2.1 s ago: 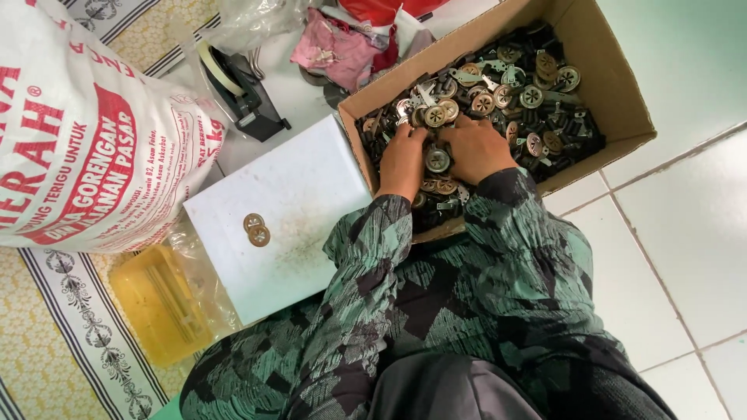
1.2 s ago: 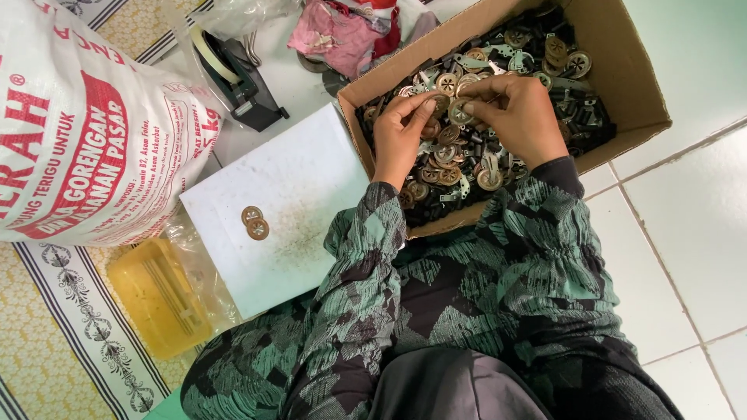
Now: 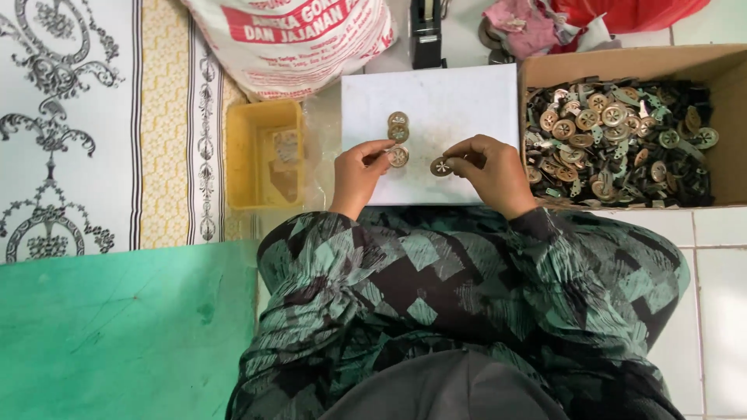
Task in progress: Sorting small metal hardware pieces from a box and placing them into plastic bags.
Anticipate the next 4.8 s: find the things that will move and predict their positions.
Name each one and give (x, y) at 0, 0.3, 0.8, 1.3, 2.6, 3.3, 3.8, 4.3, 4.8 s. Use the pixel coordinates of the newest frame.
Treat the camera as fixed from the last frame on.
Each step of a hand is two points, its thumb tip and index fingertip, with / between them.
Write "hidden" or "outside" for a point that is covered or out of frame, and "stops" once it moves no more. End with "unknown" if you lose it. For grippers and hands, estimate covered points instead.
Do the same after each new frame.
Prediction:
brass slotted metal disc: (441, 167) (412, 169) (401, 166) (395, 166) (401, 159) stops
pair of brass slotted discs: hidden hidden hidden hidden hidden hidden (648, 118) (637, 110) (600, 109)
left hand: (391, 157)/(392, 143) (391, 151)/(395, 140) (388, 156)/(388, 146) (391, 161)/(388, 145) (584, 144)/(607, 116) (589, 125)/(589, 120) (612, 107)/(609, 102) (627, 111)/(630, 99) (588, 112)/(585, 104)
right hand: (453, 163)/(450, 157) (423, 166)/(423, 158) (414, 164)/(416, 155) (409, 169)/(410, 155) (628, 145)/(622, 103) (634, 130)/(636, 129) (648, 122)/(654, 120) (635, 119)/(640, 113) (604, 117)/(610, 107)

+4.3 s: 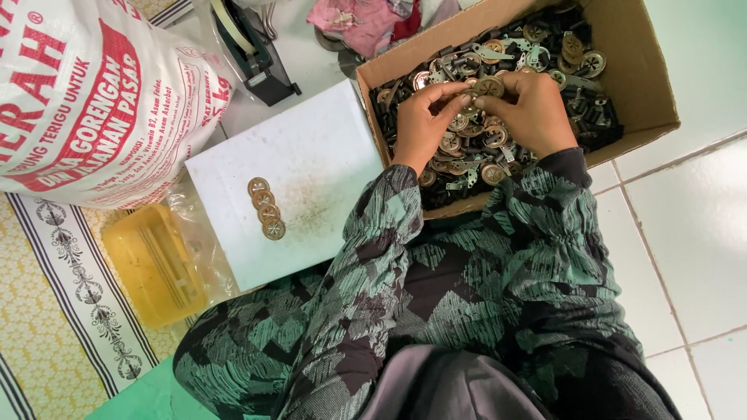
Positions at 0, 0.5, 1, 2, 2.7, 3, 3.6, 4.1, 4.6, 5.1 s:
pair of brass slotted discs: (483, 90) (440, 110) (340, 187) (311, 177) (309, 179) (297, 184) (283, 191) stops
left hand: (468, 101)/(467, 87) (414, 133)/(413, 121) (279, 236)/(263, 213) (282, 217)/(275, 201) (279, 218)/(272, 202) (281, 220)/(264, 200) (434, 157)/(432, 116) (435, 139)/(436, 121) (444, 115)/(447, 107) (443, 123)/(441, 115)
right hand: (482, 103)/(487, 94) (437, 128)/(439, 113) (326, 205)/(323, 187) (289, 192)/(279, 178) (291, 195)/(278, 177) (335, 168)/(325, 149) (454, 115)/(440, 88) (483, 134)/(478, 123) (475, 101)/(468, 97) (465, 106)/(460, 100)

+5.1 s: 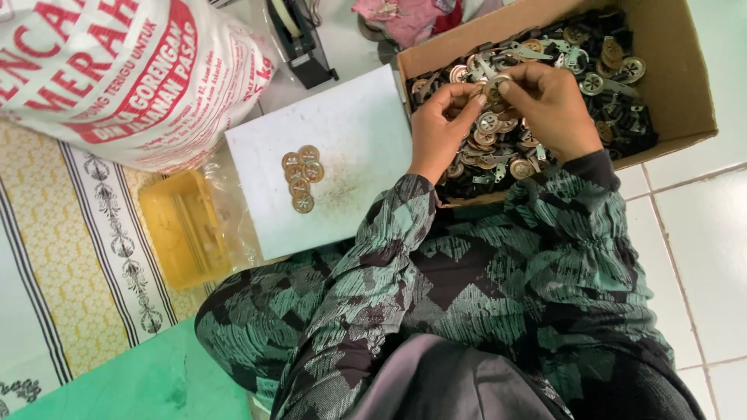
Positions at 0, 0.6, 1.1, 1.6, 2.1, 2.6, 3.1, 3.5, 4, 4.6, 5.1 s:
pair of brass slotted discs: (493, 89) (337, 191) (304, 192) (299, 192) (304, 194) stops
copper-toned slotted metal disc: hidden hidden hidden hidden hidden hidden hidden hidden hidden (464, 129) (429, 123)
silver slotted metal disc: hidden hidden hidden hidden hidden hidden hidden hidden hidden (492, 105) (468, 94)
left hand: (480, 103)/(478, 94) (288, 221)/(278, 201) (283, 212)/(276, 201) (291, 210)/(276, 200) (288, 214)/(280, 203) (275, 209)/(267, 199) (371, 191)/(369, 172) (462, 150)/(469, 137) (472, 145)/(465, 126) (467, 131)/(464, 127) (419, 133)/(418, 117)
right hand: (504, 87)/(498, 82) (336, 192)/(331, 172) (300, 192)/(290, 178) (295, 194)/(285, 181) (297, 189)/(285, 180) (306, 194)/(294, 178) (498, 115)/(493, 102) (483, 137)/(465, 123) (515, 131)/(512, 108) (501, 104)/(502, 100) (475, 105)/(487, 74)

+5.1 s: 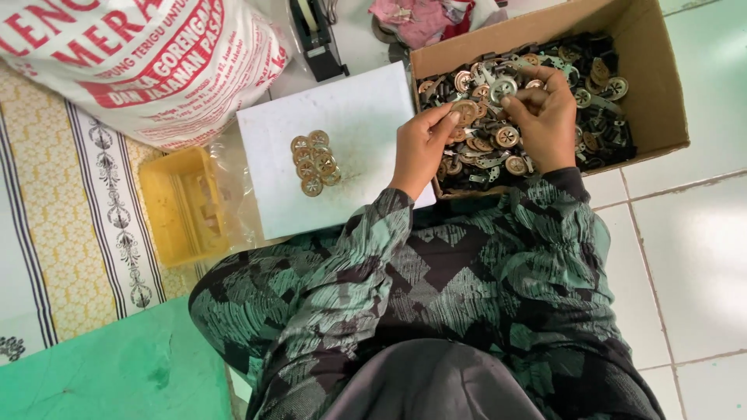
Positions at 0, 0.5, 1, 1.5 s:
copper-toned slotted metal disc: (465, 113) (300, 213) (319, 208) (319, 202)
silver slotted metal disc: (503, 90) (371, 177) (337, 201) (336, 202)
left hand: (455, 120)/(454, 107) (295, 214)/(291, 201) (314, 208)/(315, 198) (325, 211)/(314, 196)
right hand: (508, 101)/(523, 73) (380, 184)/(378, 167) (346, 204)/(342, 192) (340, 205)/(339, 190)

